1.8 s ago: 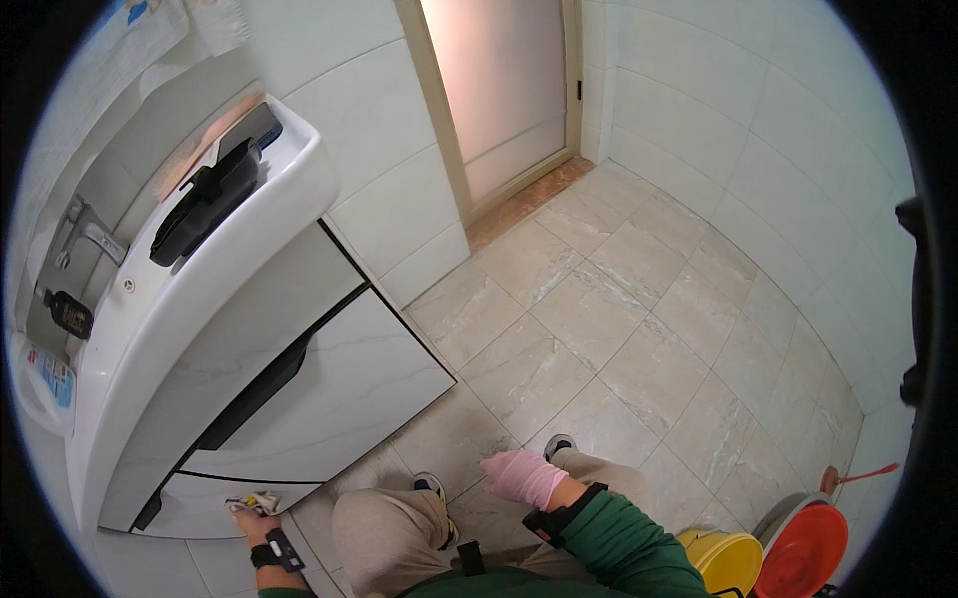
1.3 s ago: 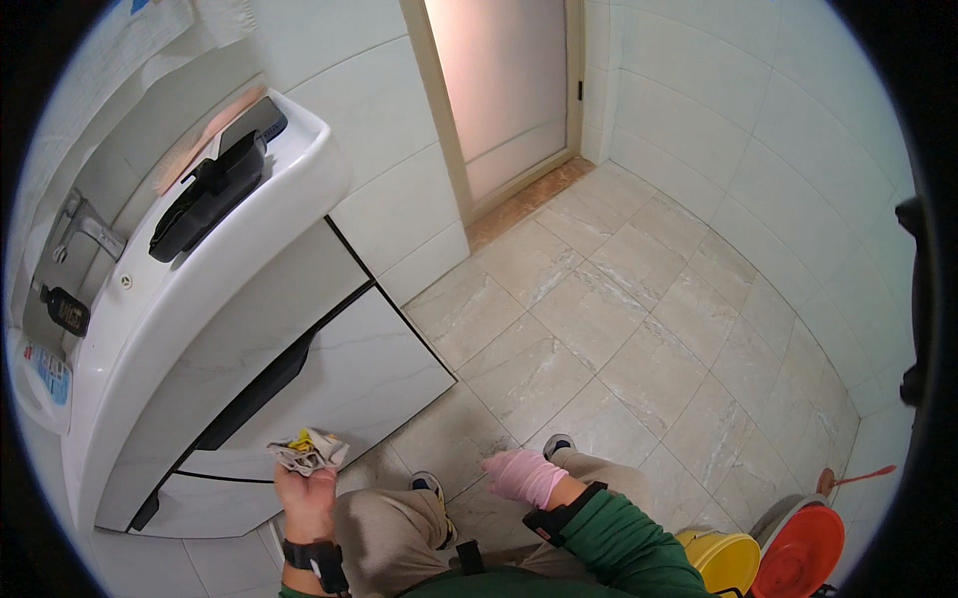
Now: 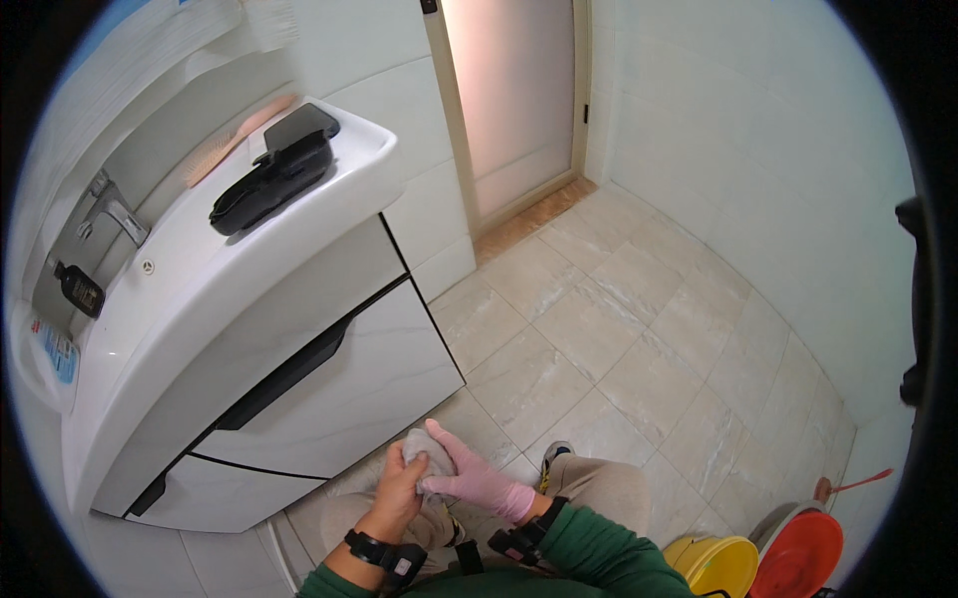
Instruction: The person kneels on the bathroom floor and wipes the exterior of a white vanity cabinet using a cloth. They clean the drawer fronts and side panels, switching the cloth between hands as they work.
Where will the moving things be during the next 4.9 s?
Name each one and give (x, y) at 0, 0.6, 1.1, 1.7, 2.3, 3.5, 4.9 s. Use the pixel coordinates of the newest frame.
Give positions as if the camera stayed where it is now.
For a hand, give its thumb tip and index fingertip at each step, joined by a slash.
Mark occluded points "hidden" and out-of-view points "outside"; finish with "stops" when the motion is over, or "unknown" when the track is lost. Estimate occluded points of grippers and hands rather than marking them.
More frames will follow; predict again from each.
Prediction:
crumpled light grey cloth: (427, 454) (384, 463) (440, 356) (352, 407) (316, 450) (429, 396) (451, 399)
left hand: (421, 451)/(418, 438) (372, 461)/(399, 448) (348, 501)/(335, 480) (361, 513)/(355, 503) stops
right hand: (423, 486)/(430, 424) (382, 488)/(393, 438) (436, 364)/(455, 337) (375, 412)/(347, 390) (334, 457)/(316, 433) (425, 398)/(435, 379) (452, 398)/(445, 395)

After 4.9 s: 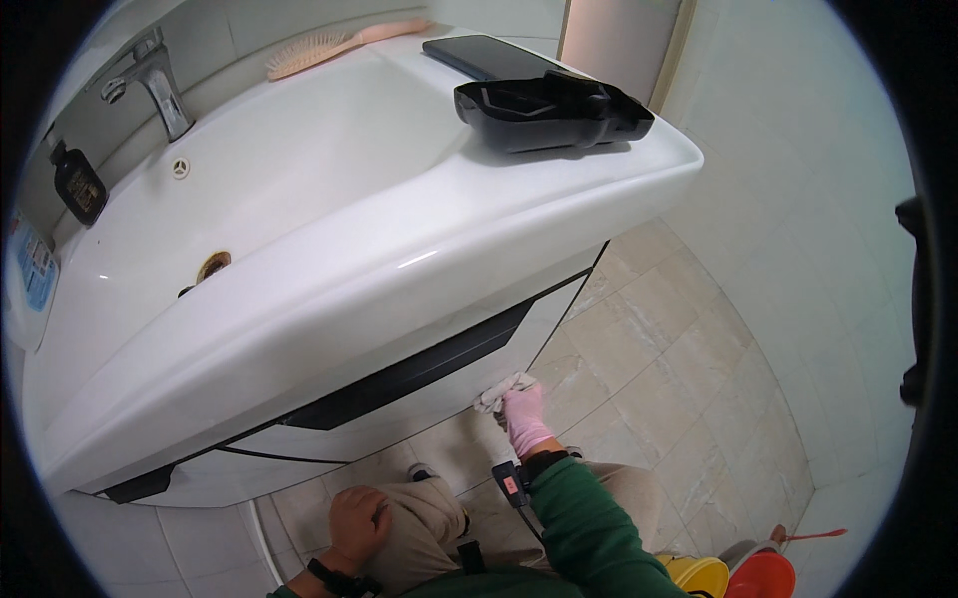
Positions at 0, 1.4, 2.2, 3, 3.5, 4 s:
crumpled light grey cloth: (501, 392) (519, 347) (550, 321) (417, 429) (320, 424) (493, 341)
right hand: (502, 391)/(497, 388) (520, 340)/(535, 313) (558, 315)/(571, 297) (436, 435)/(440, 396) (362, 435)/(333, 390) (516, 366)/(512, 309)

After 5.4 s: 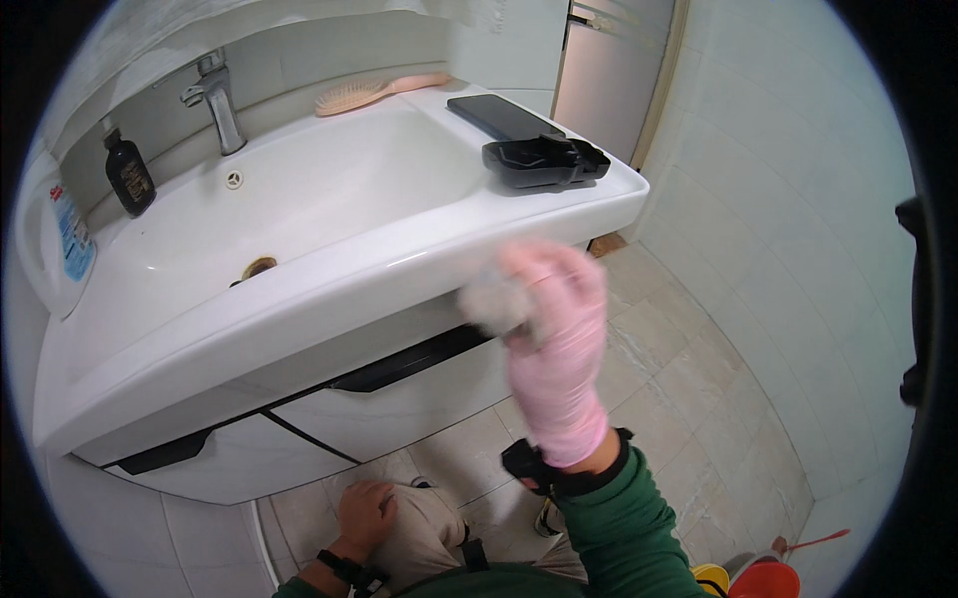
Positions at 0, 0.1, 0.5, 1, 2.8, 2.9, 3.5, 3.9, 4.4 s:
crumpled light grey cloth: (495, 299) (566, 279) (461, 303) (603, 246) (458, 334) (488, 316) (438, 333) (550, 286) (366, 415)
right hand: (514, 304)/(509, 255) (574, 282)/(589, 229) (480, 299)/(465, 252) (605, 254)/(627, 202) (471, 339)/(470, 297) (504, 322)/(506, 278) (372, 381)/(353, 357) (529, 296)/(564, 247) (382, 417)/(367, 372)

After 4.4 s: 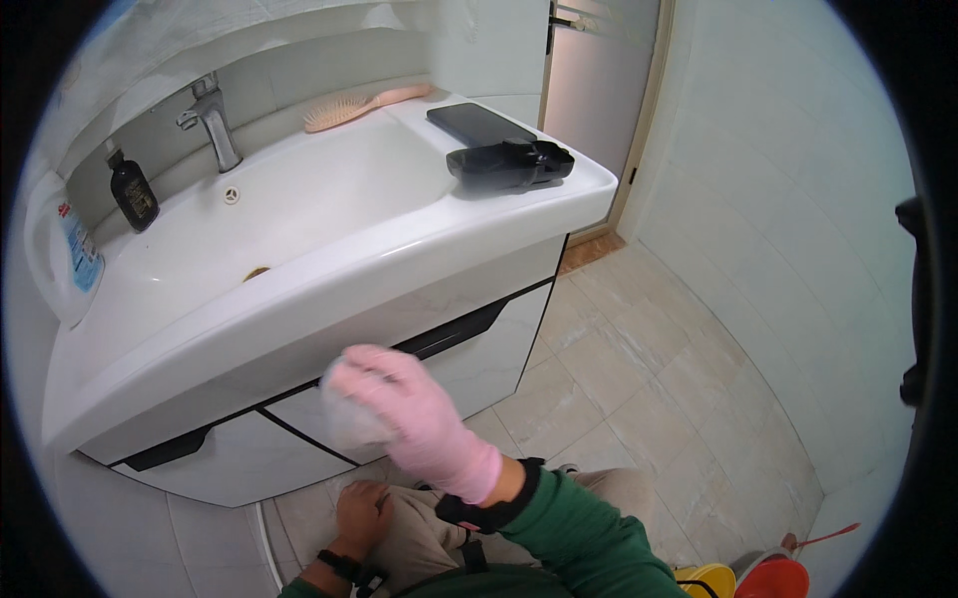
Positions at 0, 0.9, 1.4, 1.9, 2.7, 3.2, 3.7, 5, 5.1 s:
crumpled light grey cloth: (349, 411) (205, 447) (278, 381) (171, 425) (289, 397) (383, 349) (206, 412) (522, 286) (474, 306)
left hand: (389, 499)/(386, 490) (211, 458)/(174, 443) (278, 383)/(252, 373) (194, 417)/(150, 416) (291, 394)/(284, 381) (378, 368)/(388, 343) (222, 403)/(179, 402) (500, 304)/(529, 272) (447, 322)/(477, 293)
right hand: (366, 413)/(347, 371) (438, 502)/(425, 469) (506, 505)/(503, 485) (509, 508)/(507, 492) (509, 510)/(508, 495) (510, 509)/(510, 494) (503, 514)/(499, 500) (510, 518)/(503, 506) (512, 517)/(506, 505)

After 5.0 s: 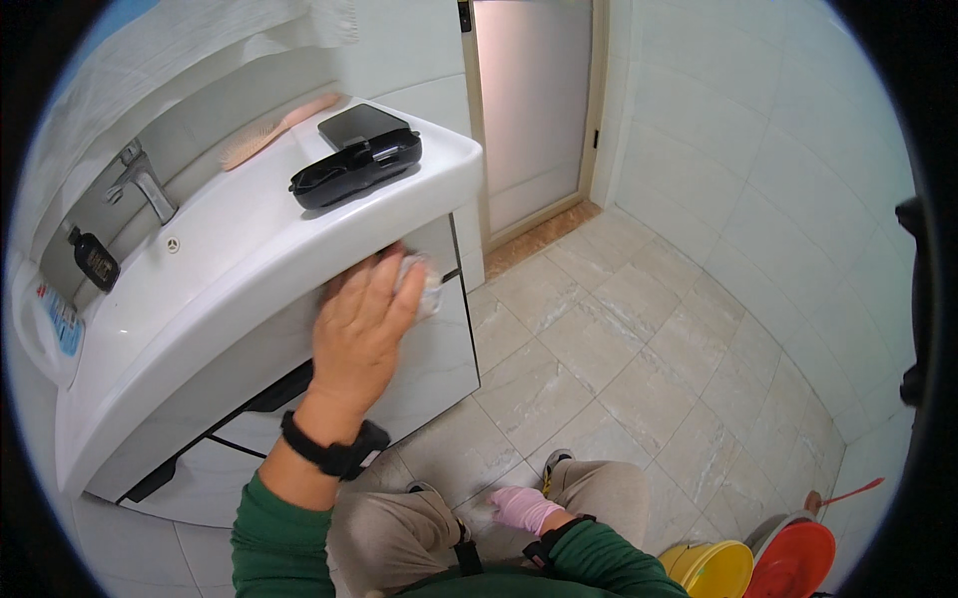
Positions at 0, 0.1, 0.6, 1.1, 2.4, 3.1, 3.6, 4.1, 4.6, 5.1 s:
crumpled light grey cloth: (416, 286) (369, 315) (171, 447) (244, 402) (116, 484) (109, 485) (96, 501) (106, 488) (112, 499) (128, 492)
left hand: (398, 308)/(418, 269) (349, 335)/(364, 302) (169, 440)/(147, 440) (243, 403)/(225, 395) (120, 473)/(105, 483) (109, 476)/(95, 486) (92, 485)/(96, 487) (104, 480)/(93, 487) (109, 492)/(107, 493) (134, 488)/(119, 492)

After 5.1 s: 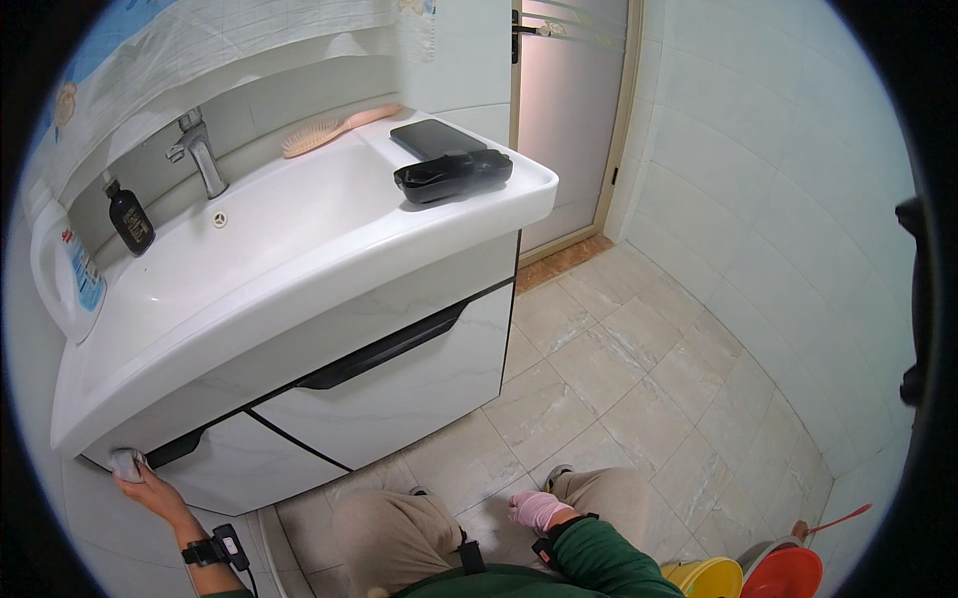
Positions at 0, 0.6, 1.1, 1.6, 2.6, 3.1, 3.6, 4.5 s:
crumpled light grey cloth: (126, 463) (165, 442) (234, 390) (291, 419) (330, 432) (334, 425) (413, 384) (465, 330)
left hand: (134, 460)/(115, 462) (179, 445)/(144, 438) (240, 397)/(205, 375) (295, 424)/(286, 411) (321, 439)/(331, 424) (334, 436)/(346, 420) (411, 405)/(429, 384) (457, 369)/(478, 346)

